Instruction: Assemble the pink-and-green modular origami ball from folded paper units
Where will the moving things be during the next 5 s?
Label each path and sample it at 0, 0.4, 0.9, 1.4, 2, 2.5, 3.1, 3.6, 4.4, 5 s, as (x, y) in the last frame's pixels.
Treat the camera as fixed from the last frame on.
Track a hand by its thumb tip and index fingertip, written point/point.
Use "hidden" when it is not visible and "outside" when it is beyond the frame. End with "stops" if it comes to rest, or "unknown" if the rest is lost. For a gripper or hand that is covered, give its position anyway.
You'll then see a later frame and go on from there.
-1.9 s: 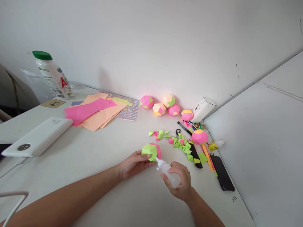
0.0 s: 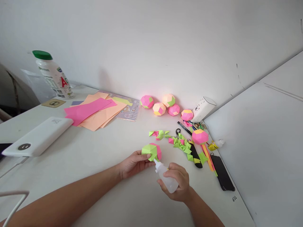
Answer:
translucent white glue squeeze bottle: (167, 178) (166, 179) (167, 177) (168, 177) (168, 176) (167, 178) (168, 176) (175, 173) (171, 177) (172, 176)
right hand: (162, 179)/(164, 177) (161, 180)/(163, 179) (161, 179)/(163, 178) (162, 178)/(164, 177) (162, 177)/(164, 177) (162, 180)/(163, 179) (163, 178)/(164, 177) (169, 174)/(172, 171) (165, 178)/(166, 176) (166, 176)/(167, 176)

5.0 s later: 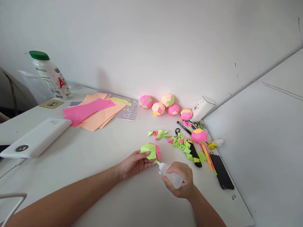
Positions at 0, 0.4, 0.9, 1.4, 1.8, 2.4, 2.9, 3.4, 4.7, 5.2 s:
translucent white glue squeeze bottle: (171, 176) (171, 176) (170, 176) (170, 176) (171, 177) (171, 176) (172, 174) (172, 175) (174, 172) (174, 169)
right hand: (165, 176)/(167, 175) (164, 177)/(166, 176) (164, 178)/(166, 176) (164, 177)/(166, 175) (164, 177)/(166, 175) (165, 176)/(167, 174) (167, 174)/(168, 172) (166, 176)/(168, 173) (168, 172)/(171, 168) (169, 169)/(172, 165)

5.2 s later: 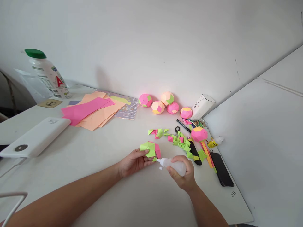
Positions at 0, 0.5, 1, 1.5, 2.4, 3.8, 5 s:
translucent white glue squeeze bottle: (174, 166) (174, 165) (174, 166) (185, 145) (181, 148) (185, 148) (185, 148)
left hand: (150, 150)/(155, 151) (150, 150)/(155, 151) (150, 150)/(155, 151) (149, 150)/(155, 150) (152, 158)/(155, 153) (150, 157)/(149, 156) (150, 151)/(154, 145)
right hand: (169, 167)/(172, 163) (168, 166)/(171, 162) (167, 167)/(170, 162) (191, 146)/(185, 148) (176, 152)/(181, 141) (169, 154)/(168, 157) (166, 160)/(168, 161)

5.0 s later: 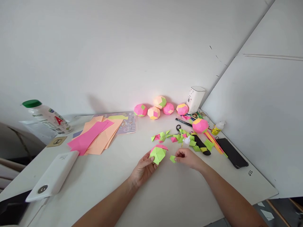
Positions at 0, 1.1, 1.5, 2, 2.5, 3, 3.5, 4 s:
green folded paper unit: (173, 159) (164, 170) (164, 170) (164, 171) (165, 172) hidden hidden hidden
left hand: (156, 156)/(158, 149) (165, 168)/(164, 161) (165, 168)/(165, 161) (166, 169)/(166, 161) (167, 171)/(167, 164) stops
right hand: (174, 159)/(177, 160) (165, 165)/(167, 168) stops

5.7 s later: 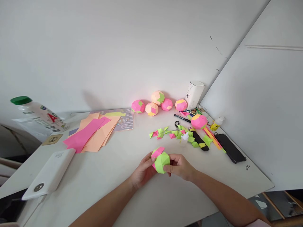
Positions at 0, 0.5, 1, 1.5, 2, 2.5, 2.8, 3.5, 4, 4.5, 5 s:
pink-and-green modular origami ball, partly assembled: (160, 160) (159, 162) (158, 170) (159, 177) (157, 185) (157, 184) (157, 184) (158, 177) stops
green folded paper unit: hidden hidden (164, 161) (164, 162) (164, 162) (164, 173) (164, 174) (166, 159) (166, 166) stops
left hand: (157, 156)/(163, 155) (154, 155)/(157, 159) (155, 162)/(158, 166) (156, 169)/(155, 172) (154, 178)/(153, 180) (154, 177)/(152, 178) (154, 177)/(153, 178) (155, 169)/(155, 170) stops
right hand: (163, 168)/(163, 167) (165, 168)/(166, 168) (166, 177)/(166, 176) (187, 158)/(188, 161) (162, 168)/(166, 159) (168, 174)/(158, 171) (166, 176)/(164, 172) (168, 159)/(167, 161) (166, 162)/(168, 164) stops

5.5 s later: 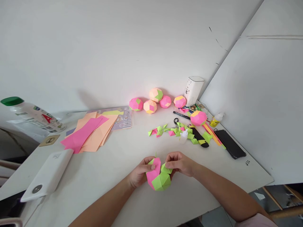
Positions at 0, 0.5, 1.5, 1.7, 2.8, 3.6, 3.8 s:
pink-and-green modular origami ball, partly assembled: (158, 175) (158, 175) (159, 178) (159, 179) (160, 181) (161, 168) (160, 169)
green folded paper unit: (166, 169) (166, 170) (166, 173) (166, 175) (166, 171) (161, 160) (161, 161)
left hand: (156, 167)/(153, 169) (156, 167)/(153, 168) (159, 163)/(154, 171) (160, 164)/(155, 171) (163, 178)/(155, 177) (158, 164)/(156, 167) (159, 163)/(155, 169)
right hand: (165, 165)/(167, 166) (166, 167)/(168, 167) (163, 172)/(165, 172) (163, 172)/(165, 173) (163, 177)/(164, 168) (167, 165)/(168, 165) (166, 167)/(168, 167)

